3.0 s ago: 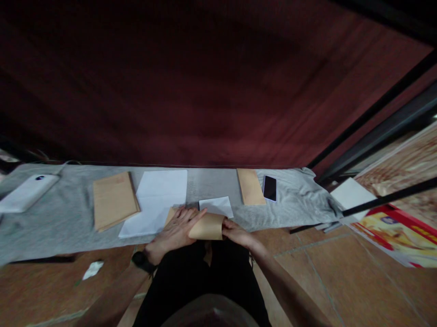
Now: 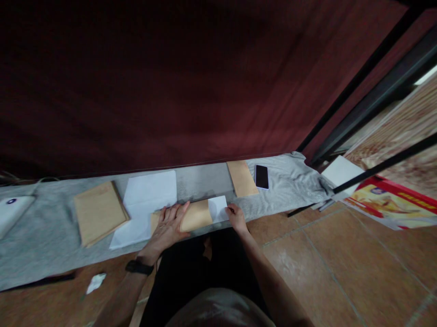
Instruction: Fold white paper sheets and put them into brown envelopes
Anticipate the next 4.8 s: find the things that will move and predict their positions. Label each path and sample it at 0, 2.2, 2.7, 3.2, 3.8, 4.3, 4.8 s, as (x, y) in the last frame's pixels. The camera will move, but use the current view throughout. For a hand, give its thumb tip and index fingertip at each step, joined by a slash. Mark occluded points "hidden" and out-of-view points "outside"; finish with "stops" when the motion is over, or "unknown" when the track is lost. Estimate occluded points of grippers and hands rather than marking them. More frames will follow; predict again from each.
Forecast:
brown envelope: (183, 218) (202, 201) (205, 198) stops
left hand: (188, 231)/(187, 204) (202, 223)/(195, 215) (218, 217)/(214, 214) (199, 210)/(200, 203) (209, 191)/(212, 182) (214, 191)/(216, 182) (213, 207)/(216, 196)
right hand: (227, 209)/(224, 210) (223, 208)/(223, 211) (223, 210)/(223, 211) (228, 207)/(226, 203) (217, 214)/(212, 209) stops

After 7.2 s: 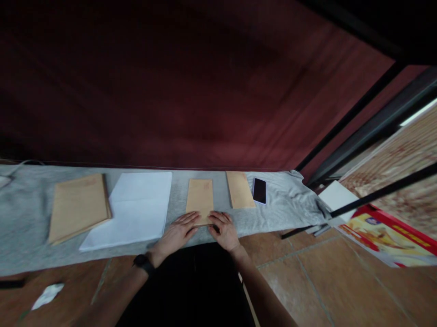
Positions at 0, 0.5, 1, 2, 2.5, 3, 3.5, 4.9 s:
right hand: (210, 228)/(206, 220) (211, 226)/(206, 221) (203, 209)/(199, 201) (200, 210)/(199, 198) (200, 203)/(198, 194) (188, 201)/(185, 193) (196, 217)/(187, 217) (206, 224)/(203, 224)

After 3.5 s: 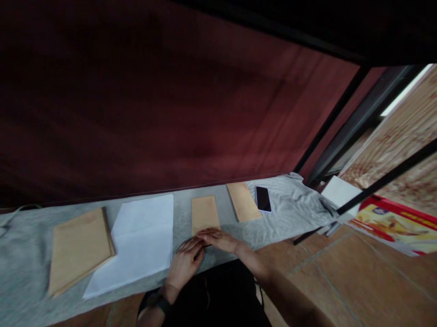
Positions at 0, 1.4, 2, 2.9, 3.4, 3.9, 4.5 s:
left hand: (202, 251)/(207, 245) (203, 249)/(205, 243) (202, 247)/(204, 241) (201, 246)/(204, 240) (199, 246)/(203, 240) (205, 262)/(208, 245) (211, 263)/(206, 246)
right hand: (204, 238)/(195, 239) (215, 244)/(211, 244) (216, 244)/(212, 241) (205, 265)/(204, 247) (205, 265)/(205, 247) (208, 263)/(206, 247) (220, 256)/(218, 242)

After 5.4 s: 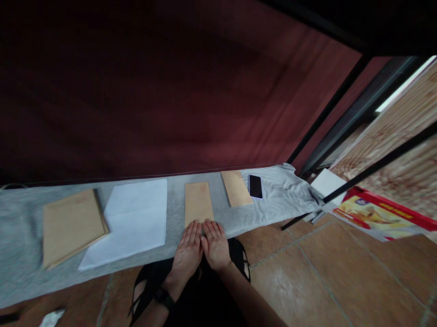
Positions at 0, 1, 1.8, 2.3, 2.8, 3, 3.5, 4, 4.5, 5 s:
left hand: (198, 242)/(202, 225) (197, 236)/(202, 226) (190, 224)/(186, 215) (200, 217)/(199, 214) (205, 223)/(203, 224) (203, 223)/(199, 225) (190, 223)/(186, 228) (204, 193)/(203, 185) (208, 203)/(209, 193) (209, 220)/(213, 208)
right hand: (202, 238)/(202, 225) (203, 237)/(202, 226) (204, 235)/(204, 223) (215, 222)/(210, 216) (205, 226)/(204, 231) (204, 228)/(202, 231) (209, 237)/(204, 225) stops

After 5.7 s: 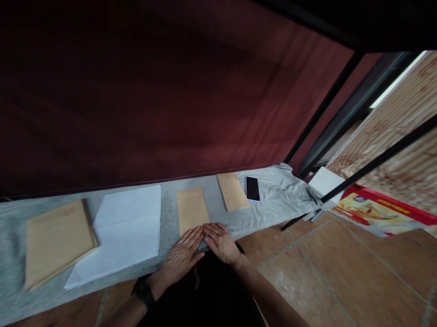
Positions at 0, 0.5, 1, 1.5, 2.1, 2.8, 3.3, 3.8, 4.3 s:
right hand: (207, 239)/(202, 229) (200, 214)/(197, 204) (195, 199)/(196, 189) (196, 215)/(195, 201) (205, 245)/(200, 228) (206, 248)/(201, 231) (206, 247)/(201, 231) (206, 248)/(200, 234) (208, 242)/(204, 230)

